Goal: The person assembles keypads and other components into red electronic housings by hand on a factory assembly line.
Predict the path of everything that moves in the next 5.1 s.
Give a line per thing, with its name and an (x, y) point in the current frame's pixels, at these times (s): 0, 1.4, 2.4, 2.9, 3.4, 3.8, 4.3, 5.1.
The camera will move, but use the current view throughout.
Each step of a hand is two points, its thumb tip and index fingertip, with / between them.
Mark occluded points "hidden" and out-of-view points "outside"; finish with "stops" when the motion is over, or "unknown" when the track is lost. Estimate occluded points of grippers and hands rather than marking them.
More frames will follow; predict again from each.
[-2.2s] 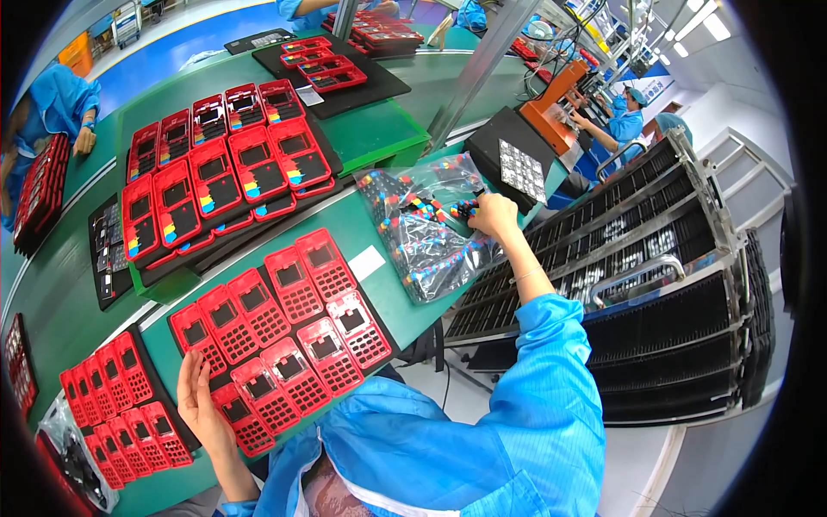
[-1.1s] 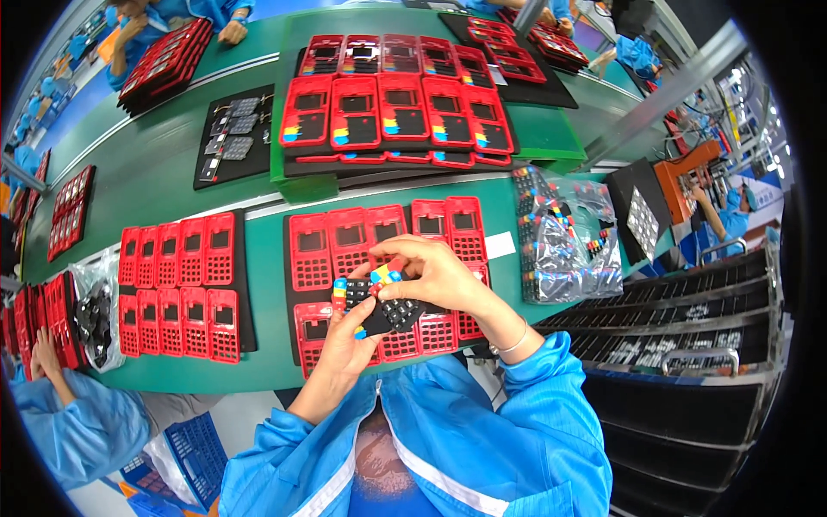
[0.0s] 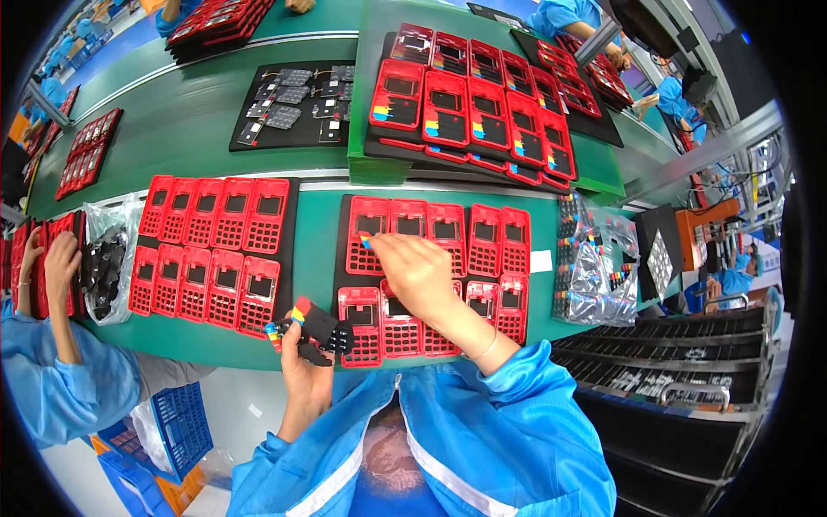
bunch of black keypads with colored keys: (313, 331) (318, 333) (323, 322) (310, 332) (312, 329) (311, 328) (323, 328) (351, 325)
black keypad with colored keys: (372, 244) (369, 263) stops
left hand: (291, 325)/(293, 308) (299, 327)/(298, 313) (319, 310)/(315, 297) (294, 317)/(293, 305) (293, 315)/(294, 304) (292, 314)/(294, 303) (304, 314)/(306, 303) (355, 318)/(345, 291)
right hand: (381, 256)/(376, 243) (384, 288)/(369, 274) (350, 294)/(339, 277) (420, 257)/(413, 241) (404, 248)/(398, 238) (423, 270)/(412, 254) (386, 294)/(379, 276) (375, 329)/(370, 301)

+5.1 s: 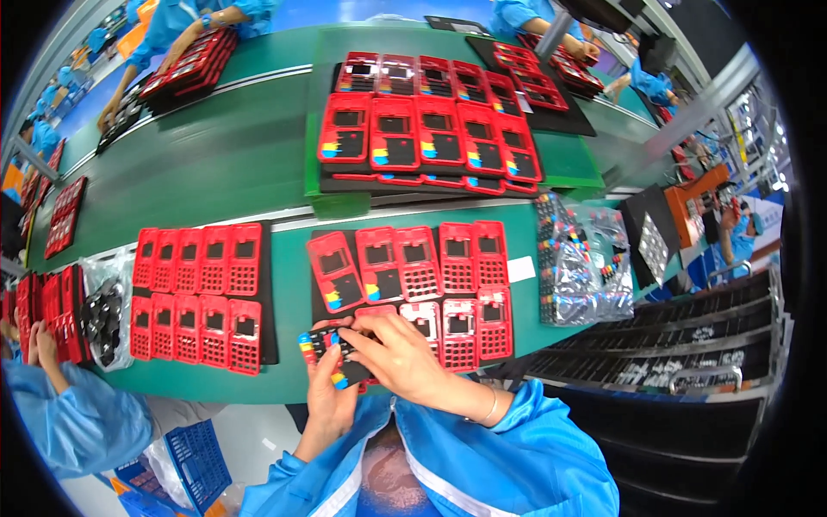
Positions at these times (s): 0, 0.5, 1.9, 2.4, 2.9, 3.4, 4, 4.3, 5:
bunch of black keypads with colored keys: (333, 355) (338, 360) (347, 359) (355, 365) (358, 363) stops
black keypad with colored keys: hidden hidden hidden (389, 341) (458, 274) (456, 274) hidden hidden (460, 279)
left hand: (337, 348)/(327, 323) (338, 346)/(328, 320) (345, 346)/(338, 324) (350, 352)/(348, 333) (350, 349)/(351, 332) (356, 350)/(357, 333) stops
right hand: (356, 358)/(346, 331) (363, 362)/(356, 343) (432, 299)/(421, 281) (399, 344)/(394, 328) (462, 273)/(461, 257) (470, 284)/(460, 273) (438, 290)/(431, 276) (432, 296)/(426, 280) (466, 282)/(457, 272)

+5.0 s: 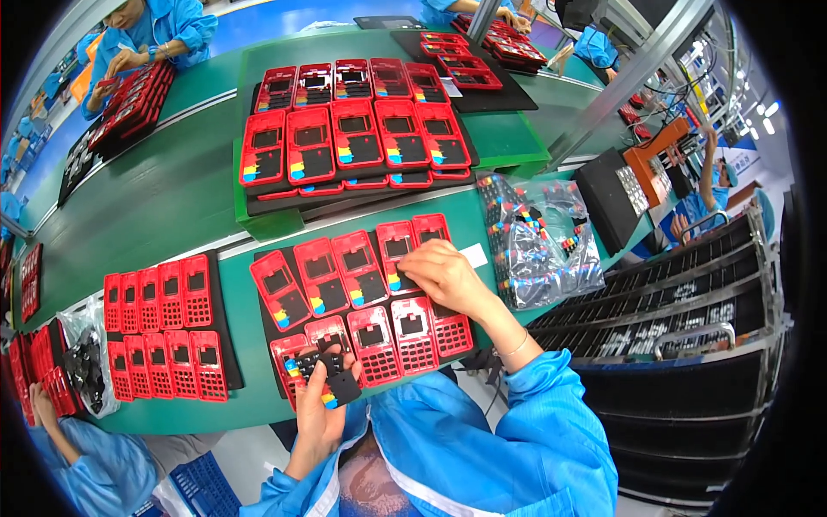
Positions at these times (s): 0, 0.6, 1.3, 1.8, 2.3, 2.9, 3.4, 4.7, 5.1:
bunch of black keypads with colored keys: (324, 375) (328, 372) (310, 366) (315, 366) (317, 367) (315, 369) (315, 369) (310, 426) (307, 420)
black keypad with colored keys: hidden hidden (421, 286) (440, 264) stops
left hand: (319, 364)/(313, 348) (300, 360)/(317, 344) (294, 361)/(298, 340) (297, 360)/(301, 339) (299, 360)/(304, 340) (295, 363)/(302, 344) (293, 375)/(300, 350) (310, 424)/(296, 394) (305, 419)/(293, 390)
right hand: (413, 280)/(402, 272) (417, 280)/(411, 273) (432, 287)/(428, 276) (443, 259)/(439, 248) (447, 276)/(440, 262) (442, 265)/(439, 258) (318, 380)/(301, 350) (327, 421)/(305, 401) (327, 411)/(303, 391)

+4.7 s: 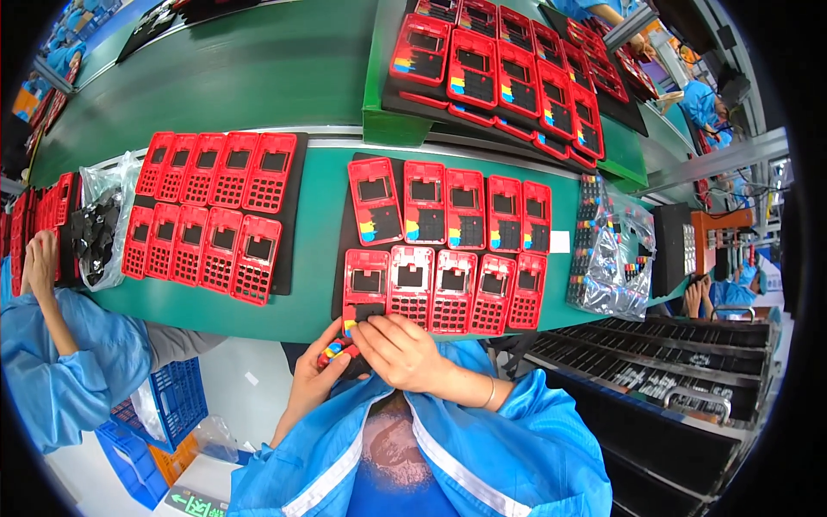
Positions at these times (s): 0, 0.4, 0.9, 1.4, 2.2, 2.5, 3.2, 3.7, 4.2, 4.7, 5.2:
bunch of black keypads with colored keys: (344, 357) (343, 349) (334, 351) hidden hidden hidden hidden hidden (384, 320) (374, 323) (345, 329)
black keypad with colored keys: hidden hidden (353, 349) (400, 314) (398, 319) (398, 318) (410, 318) stops
left hand: (346, 355)/(338, 318) (343, 348)/(336, 312) (332, 352)/(326, 336) (358, 342)/(371, 318) (361, 336)/(373, 304) (367, 344)/(382, 320) (378, 348)/(397, 324) (381, 351)/(399, 325) (372, 321)/(377, 280) (360, 317)/(363, 280) (335, 316)/(330, 289)
right hand: (369, 357)/(355, 329) (371, 346)/(355, 318) (358, 364)/(351, 333) (408, 319)/(404, 295) (407, 342)/(395, 320) (410, 334)/(402, 309) (429, 320)/(421, 303) (423, 337)/(414, 318) (389, 332)/(392, 302) (390, 341)/(391, 329) (471, 320)/(472, 306)

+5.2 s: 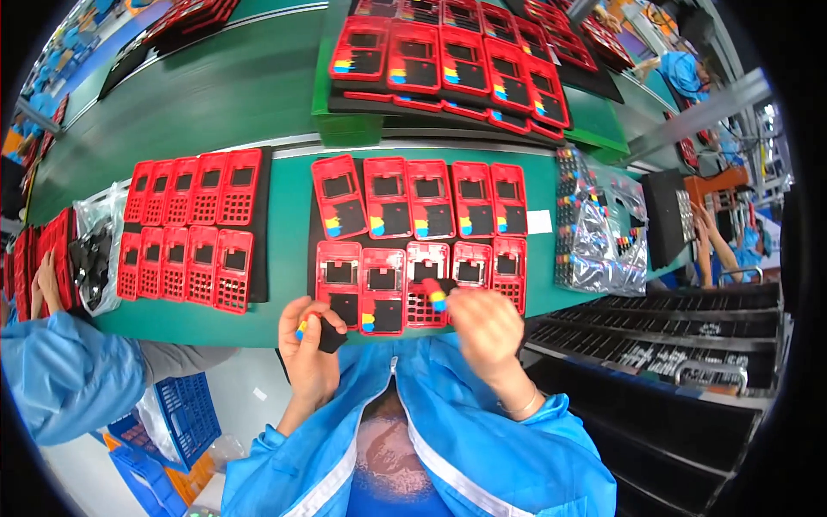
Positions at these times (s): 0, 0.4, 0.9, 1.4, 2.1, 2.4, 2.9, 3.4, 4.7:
bunch of black keypads with colored keys: (322, 333) (338, 341) (344, 342) (354, 342) hidden hidden hidden hidden hidden
black keypad with colored keys: (441, 292) (430, 311) (431, 309) (432, 311) (442, 310) (446, 310) (454, 309) stops
black keypad with colored keys: hidden hidden hidden hidden hidden hidden hidden (596, 201) (503, 304)
left hand: (311, 320)/(304, 295) (326, 327)/(325, 309) (333, 326)/(333, 311) (345, 328)/(347, 314) (418, 332)/(432, 296) (417, 331)/(433, 299) (426, 333)/(440, 301) (449, 331)/(472, 299) (460, 328)/(474, 298)
right hand: (450, 315)/(447, 300) (431, 340)/(422, 323) (425, 334)/(421, 318) (416, 334)/(417, 311) (474, 313)/(470, 298) (473, 308)/(472, 297) (514, 283)/(517, 270) (586, 193)/(598, 196) (509, 298)/(516, 286)

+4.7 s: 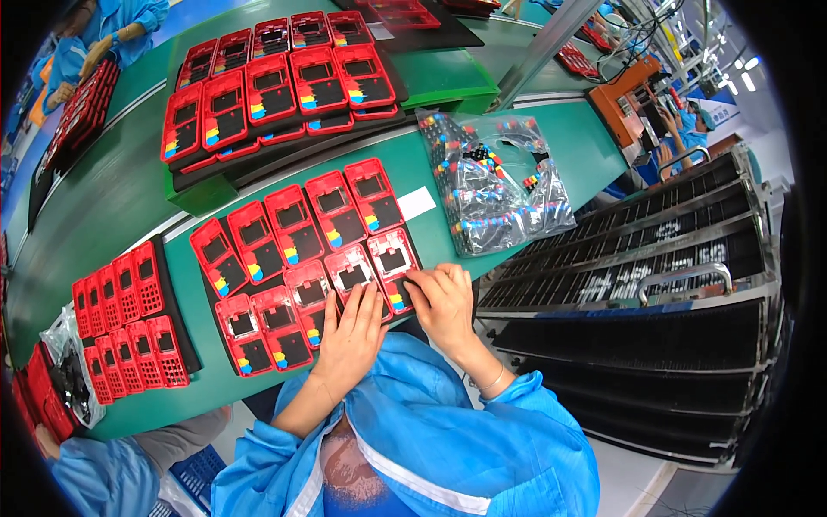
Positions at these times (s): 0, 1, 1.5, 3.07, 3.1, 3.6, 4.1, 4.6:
left hand: (380, 330)/(377, 298) (402, 324)/(401, 290) (395, 298)/(384, 257) (368, 249)/(349, 218) (367, 250)/(349, 220) (321, 274)/(313, 244) (270, 274)/(260, 250) (274, 293)/(256, 263)
right hand: (411, 286)/(412, 272) (411, 314)/(411, 289) (403, 264)/(405, 237) (384, 218)/(385, 210) (384, 219)/(385, 210) (344, 245)/(333, 232) (319, 251)/(308, 240) (284, 264)/(284, 255)

